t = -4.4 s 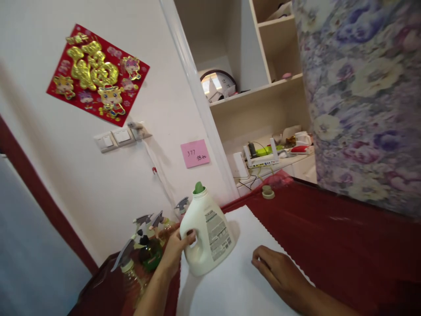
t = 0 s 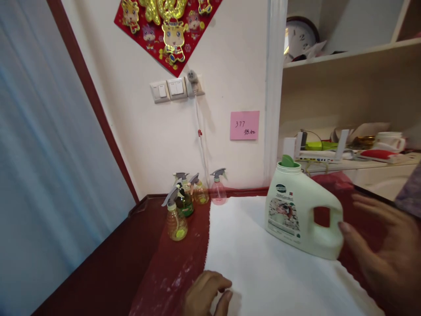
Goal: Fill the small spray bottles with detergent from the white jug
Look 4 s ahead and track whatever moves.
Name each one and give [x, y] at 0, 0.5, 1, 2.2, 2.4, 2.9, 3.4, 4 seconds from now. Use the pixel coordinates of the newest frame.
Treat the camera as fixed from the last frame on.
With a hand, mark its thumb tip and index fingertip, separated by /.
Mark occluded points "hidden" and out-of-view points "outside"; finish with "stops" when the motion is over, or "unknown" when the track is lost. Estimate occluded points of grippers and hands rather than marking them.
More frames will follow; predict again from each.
yellow ribbed spray bottle: [176, 226] [176, 226] hidden [264, 293] [262, 291] [254, 288] [257, 285] [259, 285]
grey and green spray head with tube: [171, 197] [171, 197] hidden [260, 249] [249, 247] [234, 236] [183, 223] [178, 233]
right hand: [334, 221]/[340, 205] [272, 296]/[258, 296] [270, 294]/[258, 289] outside/[253, 258] outside/[254, 257] outside/[250, 258] outside/[252, 256] [269, 314]/[254, 256]

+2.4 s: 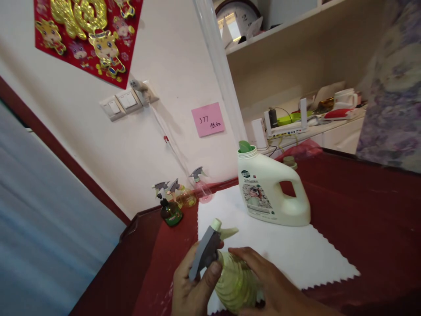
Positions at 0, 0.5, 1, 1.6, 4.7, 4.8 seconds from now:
yellow ribbed spray bottle: [236, 283] [235, 280] [239, 276] [242, 275] hidden [225, 227]
grey and green spray head with tube: [209, 248] [193, 242] [124, 251] [155, 250] [163, 273] [163, 273]
left hand: [217, 260]/[217, 242] [203, 256]/[199, 237] [140, 261]/[137, 244] [147, 266]/[154, 250] unknown
right hand: [244, 312]/[227, 252] [247, 313]/[227, 253] [249, 308]/[230, 249] [248, 301]/[233, 249] [259, 186]/[265, 176] [260, 188]/[263, 177]

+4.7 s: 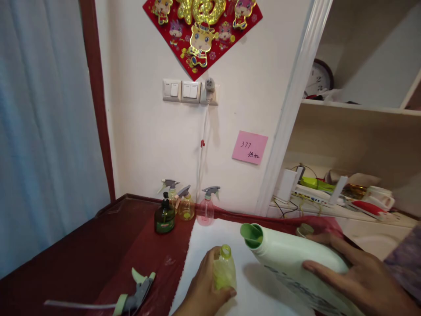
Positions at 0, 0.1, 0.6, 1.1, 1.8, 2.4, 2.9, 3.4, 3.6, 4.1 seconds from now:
white detergent jug: [304, 268] [303, 270] [320, 264] [316, 260] [314, 254] [316, 253] [315, 252] stops
right hand: [304, 259]/[306, 246] [303, 262]/[303, 246] [296, 269]/[294, 244] [292, 266]/[292, 240] stops

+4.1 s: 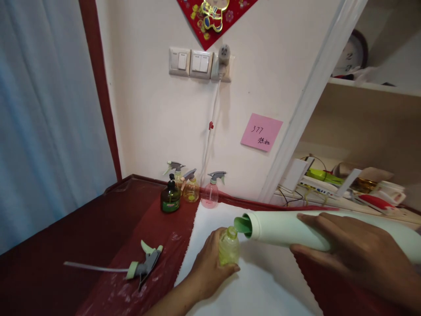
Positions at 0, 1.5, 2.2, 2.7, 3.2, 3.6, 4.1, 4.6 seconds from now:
white detergent jug: [324, 234] [327, 234] [330, 234] [331, 233] stops
right hand: [304, 243]/[304, 221] [309, 243]/[310, 222] [311, 243]/[312, 222] stops

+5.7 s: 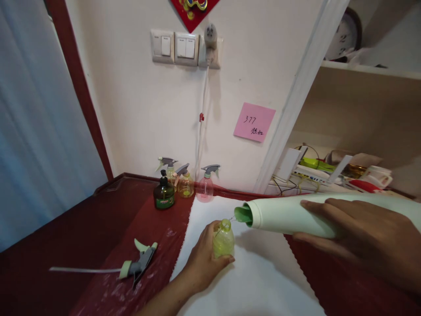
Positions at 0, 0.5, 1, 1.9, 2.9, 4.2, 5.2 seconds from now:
white detergent jug: [326, 219] [325, 219] [311, 222] [284, 215] [290, 216] stops
grey and green spray head with tube: [140, 261] [140, 261] [140, 261] [140, 261] [144, 258] [202, 174] [214, 207]
left hand: [228, 260]/[221, 224] [228, 259]/[221, 224] [229, 257]/[221, 223] [229, 251]/[217, 219] [158, 247]/[165, 238] [227, 188]/[214, 176] [231, 221]/[219, 205]
right hand: [306, 230]/[310, 209] [304, 230]/[308, 209] [297, 228]/[301, 208] [309, 209]/[312, 205] [223, 244]/[221, 221] stops

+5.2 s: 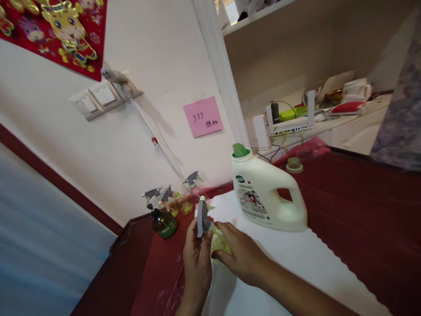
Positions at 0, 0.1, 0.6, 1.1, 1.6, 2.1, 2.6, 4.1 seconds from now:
yellow ribbed spray bottle: [220, 243] [220, 243] [221, 252] [219, 254] [216, 257] stops
grey and green spray head with tube: [203, 218] [203, 218] [204, 222] [203, 229] stops
left hand: [209, 228]/[201, 216] [209, 229]/[201, 216] [210, 232]/[205, 218] [222, 240]/[209, 223] [221, 236]/[206, 226] [215, 234]/[215, 226] [223, 233]/[213, 228] [217, 235]/[216, 232]
right hand: [217, 254]/[210, 226] [216, 254]/[210, 225] [216, 218]/[193, 207] [212, 226]/[205, 227] [213, 229]/[207, 229] [214, 228]/[207, 228] [215, 228]/[206, 228] [210, 227]/[196, 215]

